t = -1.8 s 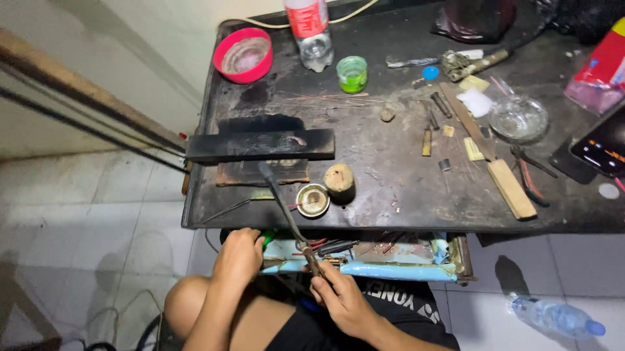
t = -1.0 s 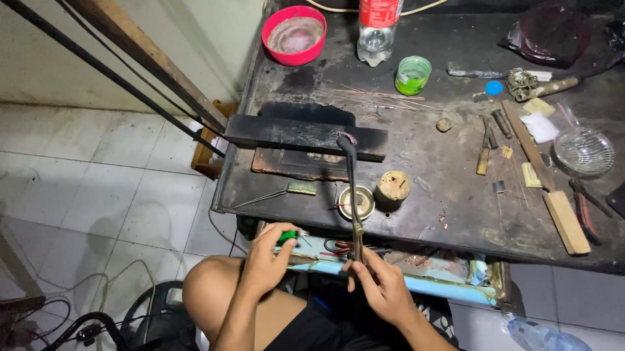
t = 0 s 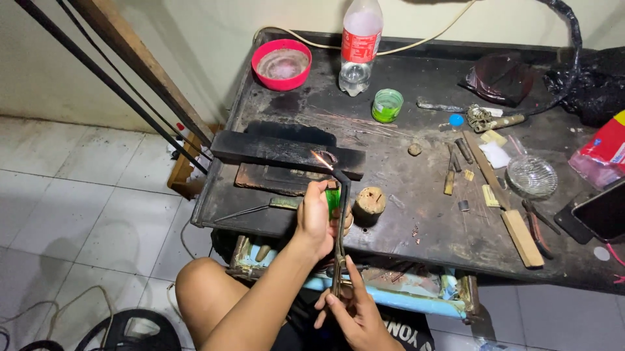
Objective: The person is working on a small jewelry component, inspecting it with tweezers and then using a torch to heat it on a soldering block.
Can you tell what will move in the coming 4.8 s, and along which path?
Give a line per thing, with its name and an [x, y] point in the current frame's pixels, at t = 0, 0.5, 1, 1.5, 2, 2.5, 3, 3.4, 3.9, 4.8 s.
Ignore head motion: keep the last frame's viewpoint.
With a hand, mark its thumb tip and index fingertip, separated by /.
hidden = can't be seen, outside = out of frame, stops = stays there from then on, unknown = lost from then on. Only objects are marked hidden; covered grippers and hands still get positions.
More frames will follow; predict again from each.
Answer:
gas torch with bent neck: [340, 249] [329, 250] [305, 239] [303, 240] [306, 237] [297, 235] [298, 237] stops
green lighter: [332, 200] [284, 256] hidden hidden hidden hidden hidden hidden hidden hidden
left hand: [327, 183]/[335, 202] [293, 244]/[287, 265] [303, 257]/[302, 240] [304, 258]/[299, 243] [306, 257]/[301, 246] [298, 255]/[293, 245] [296, 256]/[294, 246] stops
right hand: [331, 300]/[347, 255] [319, 293]/[337, 245] [301, 302]/[318, 251] [293, 323]/[286, 318] [308, 330]/[298, 313] [366, 255]/[365, 259] [360, 260]/[359, 255] [303, 326]/[290, 291] [298, 315]/[291, 315] [301, 317]/[289, 306]

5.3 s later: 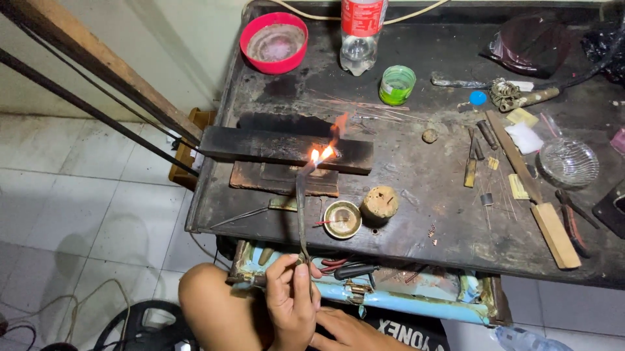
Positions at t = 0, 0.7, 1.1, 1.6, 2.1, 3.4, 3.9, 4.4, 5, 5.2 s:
right hand: [305, 338]/[296, 320] [307, 336]/[304, 330] [307, 329]/[322, 335] [313, 348]/[310, 337] [324, 345]/[307, 332] outside/[303, 320] outside/[309, 326] stops

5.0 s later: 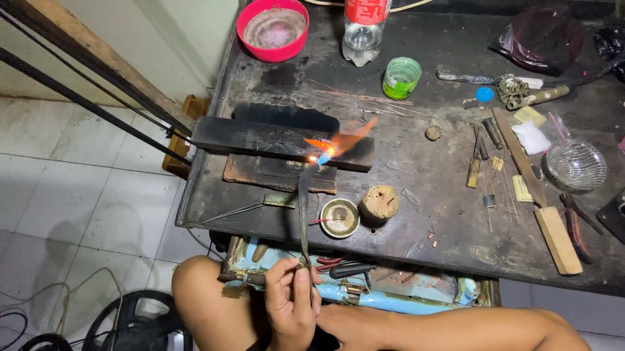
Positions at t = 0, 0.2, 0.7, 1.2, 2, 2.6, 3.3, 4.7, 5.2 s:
right hand: outside/[302, 326] outside/[301, 326] outside/[295, 321] outside/[298, 326] outside/[297, 323] stops

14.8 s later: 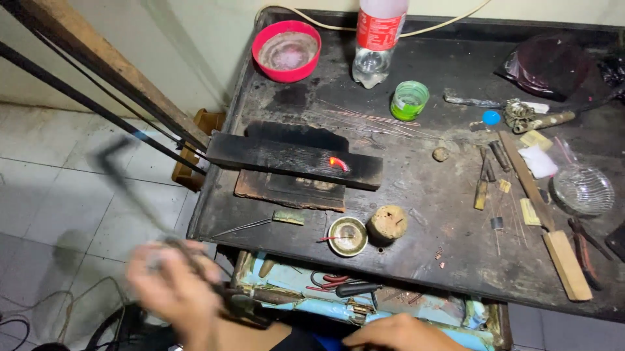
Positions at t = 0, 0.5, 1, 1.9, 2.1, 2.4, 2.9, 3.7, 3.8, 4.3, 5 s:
gas torch with bent neck: [166, 237] [125, 133] [192, 145] hidden hidden hidden hidden hidden hidden hidden hidden
metal tweezers: [243, 227] [243, 227] [243, 227] [243, 227] [243, 227] [243, 227] [276, 187] [320, 157] [321, 156] [321, 156] [335, 206]
small curved jewelry piece: [339, 163] [339, 163] [339, 163] [339, 163] [339, 163] [339, 163] [339, 163] [339, 163] [335, 164] [335, 166] [348, 192]
light blue tool drawer: [369, 299] [369, 299] [369, 299] [369, 299] [369, 299] [365, 305] [362, 317] stops
left hand: [169, 254]/[156, 248] [118, 151]/[124, 147] [186, 150]/[185, 159] [209, 167]/[210, 165] [177, 183]/[182, 182] [218, 224]/[220, 208] [242, 190]/[264, 183] [285, 155]/[309, 150] [285, 156]/[309, 150] [285, 155]/[308, 150] [330, 216]/[335, 211]
right hand: outside/[343, 342] [408, 326]/[407, 330] [387, 320]/[395, 319] unknown

